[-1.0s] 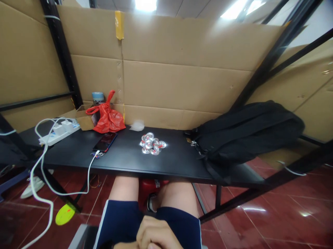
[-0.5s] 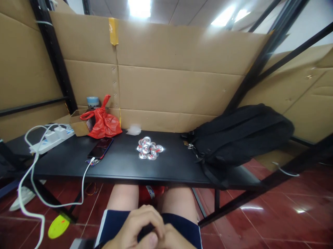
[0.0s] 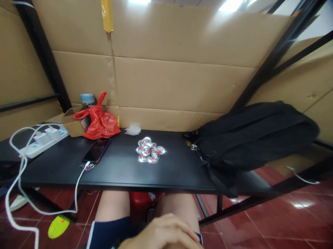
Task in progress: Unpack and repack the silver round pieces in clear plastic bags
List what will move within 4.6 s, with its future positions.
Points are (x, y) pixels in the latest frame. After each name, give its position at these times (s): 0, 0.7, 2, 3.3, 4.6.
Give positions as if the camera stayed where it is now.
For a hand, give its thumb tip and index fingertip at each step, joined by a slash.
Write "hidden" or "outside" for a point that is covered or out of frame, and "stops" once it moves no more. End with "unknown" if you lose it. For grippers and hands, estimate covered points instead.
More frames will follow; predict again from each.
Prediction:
silver round metal disc: (161, 150) (163, 149) (168, 139) hidden (168, 136)
silver round metal disc: hidden hidden (143, 142) (142, 140) (149, 136)
left hand: outside (141, 131)/(144, 132) (132, 138)/(131, 139) (144, 136)/(145, 138) (147, 136)/(148, 136)
right hand: (148, 242)/(153, 238) (159, 155)/(157, 155) (165, 140)/(166, 138) (156, 136)/(159, 135) (150, 140)/(154, 140)

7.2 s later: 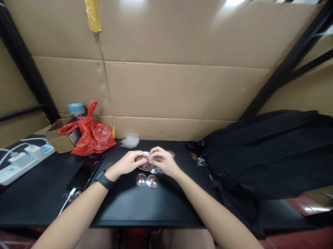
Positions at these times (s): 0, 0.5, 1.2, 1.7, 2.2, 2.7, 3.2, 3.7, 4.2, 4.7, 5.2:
silver round metal disc: (147, 156) (154, 157) (169, 153) hidden hidden hidden hidden hidden hidden hidden hidden
silver round metal disc: hidden hidden (138, 161) (148, 157) (147, 158) (170, 154) hidden hidden hidden hidden hidden
silver round metal disc: (161, 168) (161, 168) (161, 168) (161, 168) (161, 168) (161, 168) (162, 166) (147, 159) (170, 153) stops
left hand: (147, 161)/(150, 159) (137, 148)/(137, 153) (141, 161)/(141, 161) (148, 159)/(148, 160) (146, 155)/(146, 157) (127, 155)/(127, 156) (133, 153)/(134, 155) (150, 160)/(150, 161) (127, 155)/(126, 157) (147, 158)/(148, 160) (148, 156)/(151, 156)
right hand: (148, 163)/(149, 161) (152, 159)/(153, 158) (170, 151)/(169, 149) (150, 165)/(149, 153) (149, 163)/(153, 161) (171, 152)/(169, 149) (161, 167)/(165, 165) (147, 162)/(154, 162) (167, 155)/(168, 152) (157, 158)/(157, 152) (147, 165)/(143, 155)

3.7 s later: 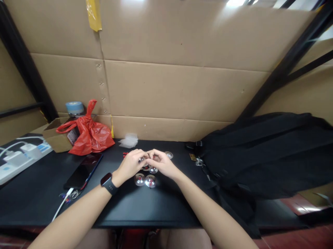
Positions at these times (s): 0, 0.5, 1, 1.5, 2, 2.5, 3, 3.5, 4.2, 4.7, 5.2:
silver round metal disc: (146, 159) (169, 153) (169, 154) (169, 155) (169, 155) (169, 155) hidden hidden hidden hidden hidden
silver round metal disc: hidden (142, 159) (144, 158) (148, 159) (145, 154) (145, 152) (168, 153) hidden hidden hidden hidden
silver round metal disc: hidden hidden hidden hidden hidden hidden hidden (142, 156) (153, 151) (169, 154) (170, 156)
left hand: (149, 160)/(148, 161) (126, 155)/(125, 156) (146, 158)/(147, 160) (147, 156)/(150, 156) (146, 156)/(149, 150) (142, 154)/(144, 148) (126, 154)/(133, 150) (143, 157)/(142, 159) (143, 153)/(143, 155) (136, 155)/(138, 153) (143, 153)/(144, 156)
right hand: (146, 162)/(153, 162) (165, 156)/(167, 152) (156, 158)/(156, 152) (146, 165)/(142, 155) (149, 156)/(142, 149) (150, 155)/(149, 146) (169, 157)/(165, 153) (165, 154)/(162, 151) (152, 158)/(150, 147) (168, 158)/(167, 155) (145, 162)/(146, 154)

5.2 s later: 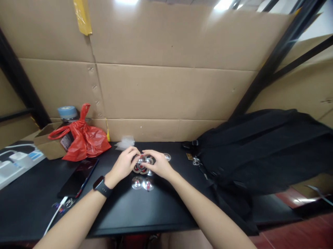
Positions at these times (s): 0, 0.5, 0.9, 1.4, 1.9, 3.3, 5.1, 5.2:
silver round metal disc: (141, 159) (143, 157) (155, 150) (166, 156) hidden hidden hidden hidden
silver round metal disc: hidden hidden (141, 165) (140, 164) (142, 162) (166, 155) hidden hidden
silver round metal disc: hidden hidden hidden hidden hidden (138, 161) (167, 155) (166, 155)
left hand: (139, 156)/(141, 158) (141, 159)/(141, 154) (127, 155)/(130, 154) (141, 164)/(142, 165) (141, 165)/(142, 167) (136, 160)/(137, 163) (129, 160)/(132, 158) (135, 161)/(138, 160)
right hand: (142, 165)/(142, 157) (143, 163)/(145, 155) (154, 156)/(155, 149) (166, 161)/(165, 157) (157, 159)/(154, 157) (162, 159)/(160, 151) (169, 149)/(168, 155) (168, 150)/(169, 154)

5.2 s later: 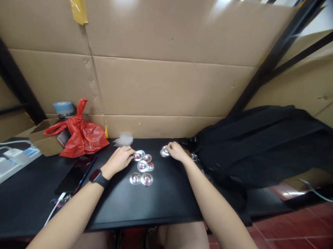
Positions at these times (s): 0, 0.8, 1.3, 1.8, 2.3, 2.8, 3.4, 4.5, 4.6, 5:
silver round metal disc: (137, 156) (137, 156) (135, 151) (147, 151) (166, 152) stops
silver round metal disc: hidden (140, 155) (140, 155) (140, 155) (140, 155) (138, 156) (139, 153) (136, 154) (135, 151) (144, 156)
left hand: (133, 157)/(136, 156) (135, 157)/(137, 159) (134, 153)/(135, 152) (128, 149)/(126, 149) (132, 154)/(136, 153) (139, 157)/(138, 160) (138, 154)/(136, 152) (136, 153)/(136, 156) (136, 150)/(136, 152) (145, 161)/(143, 159)
right hand: (166, 147)/(167, 151) (157, 153)/(155, 151) (153, 156)/(150, 149) (144, 158)/(144, 147) (166, 158)/(165, 151) (165, 156)/(161, 152) (140, 166)/(139, 147) (147, 158)/(144, 153) (143, 163)/(141, 151) (141, 166)/(141, 152)

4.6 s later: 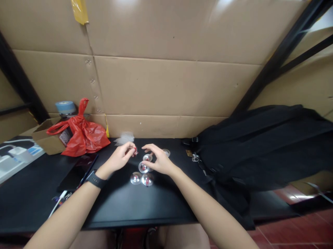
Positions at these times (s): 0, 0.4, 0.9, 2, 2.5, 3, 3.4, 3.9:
silver round metal disc: (135, 151) (144, 156) (162, 145) hidden hidden hidden hidden hidden
silver round metal disc: (148, 158) (148, 158) (148, 158) (147, 158) (143, 159) (166, 148) (165, 151) (165, 152)
left hand: (136, 150)/(136, 152) (145, 161)/(143, 159) (126, 147)/(124, 151) (128, 150)/(125, 156) (143, 163)/(143, 163) (121, 146)/(121, 147) (121, 149)/(122, 151) (123, 148)/(126, 150)
right hand: (143, 163)/(141, 150) (141, 166)/(141, 152) (157, 150)/(157, 142) (152, 160)/(148, 160) (144, 162)/(142, 163) (169, 143)/(165, 145) (165, 148)/(163, 148) (151, 166)/(151, 167)

